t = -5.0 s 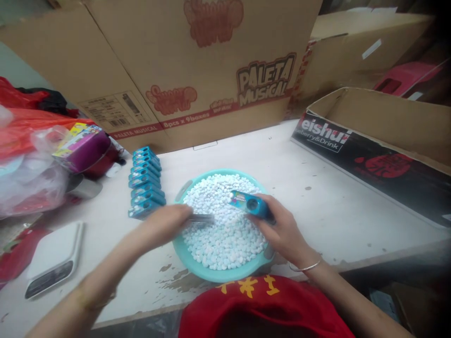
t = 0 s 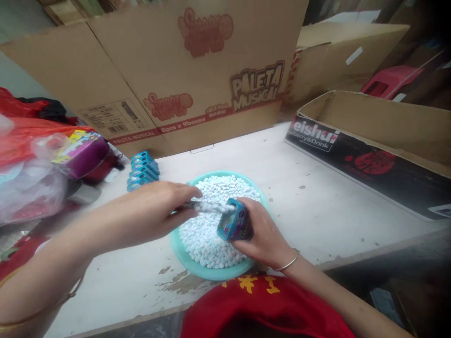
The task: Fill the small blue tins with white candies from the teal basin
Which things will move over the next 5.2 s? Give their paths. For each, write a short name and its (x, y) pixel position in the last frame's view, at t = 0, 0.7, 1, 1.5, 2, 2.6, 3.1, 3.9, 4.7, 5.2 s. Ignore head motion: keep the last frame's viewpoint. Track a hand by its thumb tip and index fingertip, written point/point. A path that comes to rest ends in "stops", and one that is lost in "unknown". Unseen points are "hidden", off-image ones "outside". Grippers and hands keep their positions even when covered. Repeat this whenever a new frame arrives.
narrow metal scoop: (204, 206) (209, 216) (210, 215) (206, 202) (188, 196) (207, 212) (208, 203) (211, 217) (208, 203) (202, 222)
small blue tin: (235, 221) (258, 206) (256, 208) (232, 214) (238, 213) (248, 211) (229, 216) (257, 207) (228, 217) (251, 206)
left hand: (199, 210)/(199, 207) (209, 217)/(210, 218) (209, 217)/(210, 215) (194, 208)/(193, 209) (181, 202)/(179, 207) (200, 215)/(201, 213) (190, 209)/(189, 215) (214, 220)/(216, 219) (195, 211)/(186, 214) (195, 223)/(197, 226)
right hand: (237, 235)/(236, 201) (249, 224)/(264, 189) (248, 224)/(262, 191) (235, 227)/(234, 195) (236, 228)/(241, 195) (243, 227)/(253, 193) (230, 231)/(233, 198) (248, 221)/(264, 190) (228, 231)/(232, 199) (242, 222)/(258, 188)

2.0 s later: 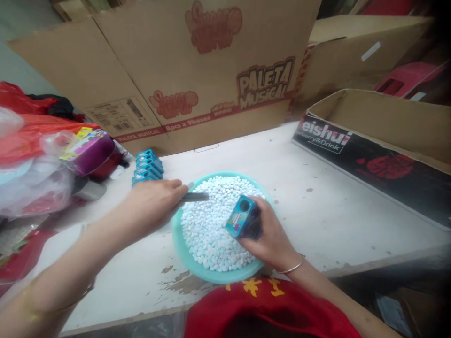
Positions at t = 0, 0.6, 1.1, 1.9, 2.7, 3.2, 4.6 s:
narrow metal scoop: (193, 197) (211, 214) (213, 207) (215, 218) (214, 207) (206, 223) (210, 197)
small blue tin: (244, 218) (258, 215) (235, 219) (266, 211) (234, 221) (259, 211) (234, 217)
left hand: (186, 204)/(183, 209) (204, 217)/(205, 215) (195, 212)/(194, 218) (218, 222)/(219, 220) (200, 214)/(191, 217) (199, 224)/(200, 227) (207, 213)/(196, 212)
right hand: (241, 232)/(248, 198) (248, 231)/(260, 197) (235, 234)/(239, 201) (254, 226)/(272, 193) (233, 235)/(238, 202) (248, 226)/(265, 192) (224, 238)/(245, 199)

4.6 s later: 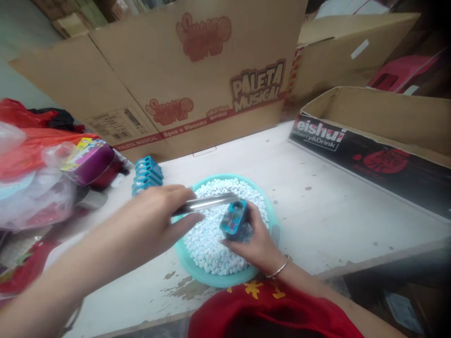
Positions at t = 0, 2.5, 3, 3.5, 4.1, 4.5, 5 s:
narrow metal scoop: (206, 202) hidden (223, 231) (211, 221) (219, 213) (195, 205) (222, 222)
small blue tin: (235, 219) (156, 231) stops
small blue tin: hidden (368, 235) (297, 228) (268, 207) (248, 213) (255, 213) (261, 302)
right hand: (223, 241)/(242, 201) (385, 238)/(372, 233) (312, 224)/(305, 213) (287, 206)/(278, 201) (260, 209)/(253, 206) (268, 212)/(265, 204) (290, 303)/(256, 265)

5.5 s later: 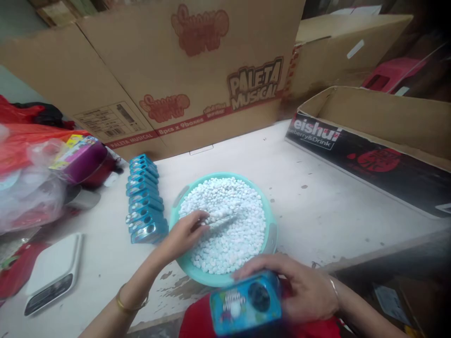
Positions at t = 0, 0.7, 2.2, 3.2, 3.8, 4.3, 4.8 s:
narrow metal scoop: (217, 221) (201, 210) (216, 227) (215, 216) (215, 226) (207, 214) (209, 203)
small blue tin: (247, 303) (262, 229) (254, 216) (241, 220) (258, 210) (247, 218) (242, 219)
left hand: (208, 226)/(209, 221) (187, 222)/(192, 214) (218, 231)/(220, 228) (185, 213)/(192, 219) (216, 229)/(218, 228) (191, 222)/(195, 217) (185, 206)/(185, 211)
right hand: (271, 320)/(241, 277) (272, 240)/(261, 219) (261, 225)/(255, 209) (248, 230)/(243, 216) (264, 222)/(263, 207) (254, 227)/(249, 213) (249, 229)/(246, 215)

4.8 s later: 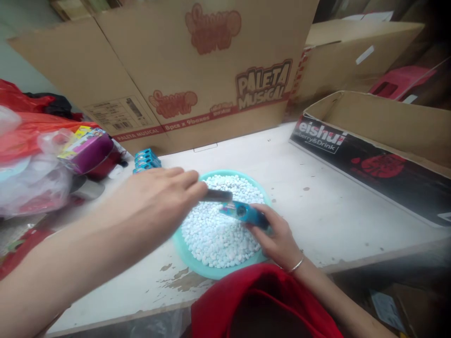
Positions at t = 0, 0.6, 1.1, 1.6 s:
narrow metal scoop: (215, 195) (217, 220) (214, 206) (212, 193)
small blue tin: (245, 214) (262, 205) (249, 211) (242, 212)
left hand: (193, 196)/(191, 201) (217, 224)/(219, 223) (194, 211)/(197, 208) (207, 209)/(200, 197)
right hand: (251, 224)/(249, 210) (267, 217)/(269, 203) (253, 220)/(249, 207) (247, 224)/(247, 209)

